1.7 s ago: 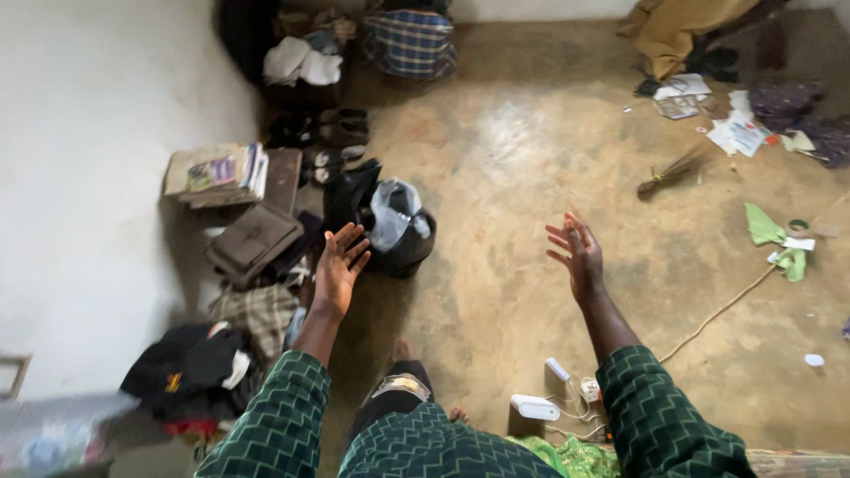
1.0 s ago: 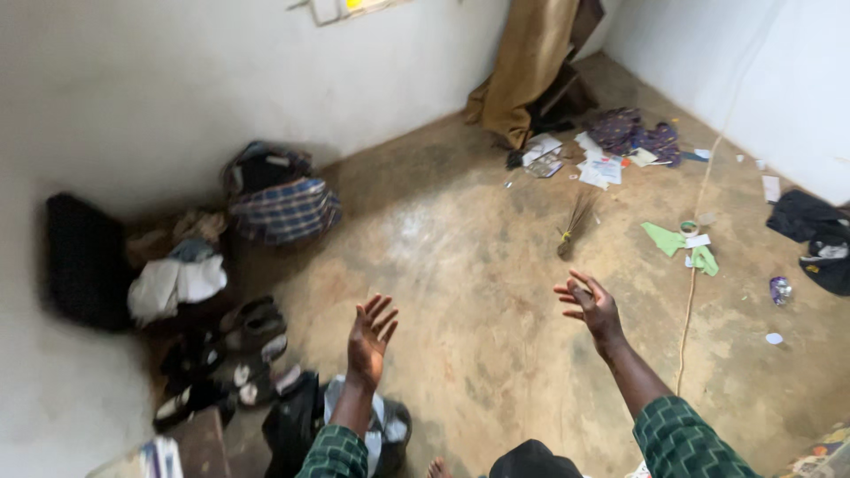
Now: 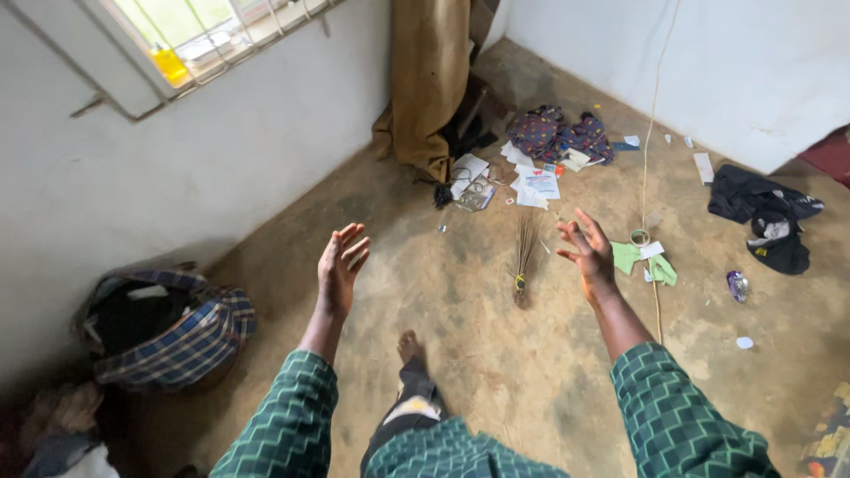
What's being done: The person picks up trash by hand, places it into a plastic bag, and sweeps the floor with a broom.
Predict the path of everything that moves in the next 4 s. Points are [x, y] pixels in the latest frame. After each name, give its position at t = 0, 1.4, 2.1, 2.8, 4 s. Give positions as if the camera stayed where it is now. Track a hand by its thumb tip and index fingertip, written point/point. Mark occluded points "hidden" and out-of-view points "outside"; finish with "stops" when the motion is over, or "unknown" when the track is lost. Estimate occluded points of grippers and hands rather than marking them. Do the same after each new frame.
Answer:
long mustard-brown curtain: [428, 77] [428, 77] [428, 77] outside outside
left hand: [335, 236]/[354, 226] [432, 4]/[441, 13] outside outside outside
right hand: [573, 225]/[577, 210] [562, 11]/[568, 15] outside [487, 10]/outside [512, 9]/[506, 8]

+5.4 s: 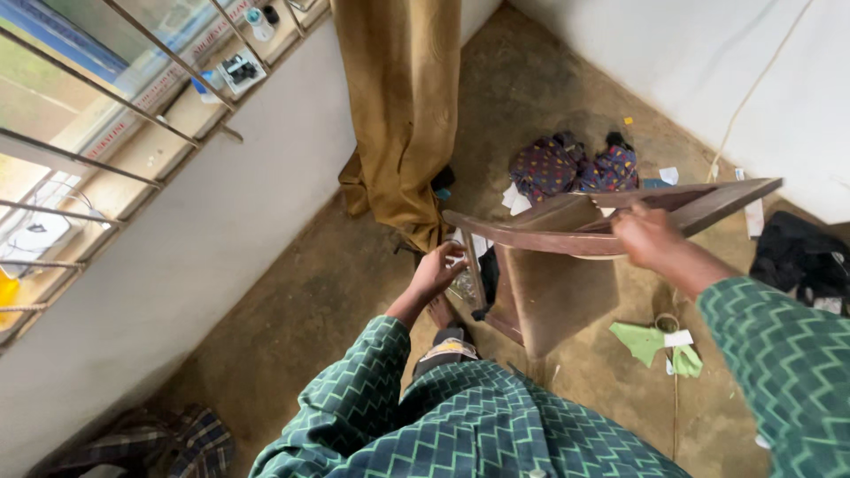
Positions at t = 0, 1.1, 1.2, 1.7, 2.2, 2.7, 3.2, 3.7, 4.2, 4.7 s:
brown wooden chair: [560, 259] [551, 262] [553, 267] [544, 251] [548, 230] stops
small black cloth: [487, 275] [495, 268] [496, 268] [491, 268] [492, 280] [495, 294] [498, 307] [584, 335] [651, 305] [623, 295]
left hand: [467, 263]/[462, 249] [488, 320]/[486, 313] [491, 318]/[489, 312] [478, 312]/[477, 308] [468, 303]/[470, 301] [462, 319]/[464, 321] [518, 311]/[515, 306] [551, 319]/[555, 312] [569, 240]/[571, 242] [622, 200]/[617, 204]
right hand: [636, 236]/[624, 226] [698, 221]/[699, 216] [699, 221]/[700, 212] [641, 205]/[648, 191] [499, 309]/[494, 298] [501, 329]/[498, 327] [533, 321]/[522, 323] [638, 331]/[645, 337] [707, 291]/[724, 285] [673, 176]/[686, 152]

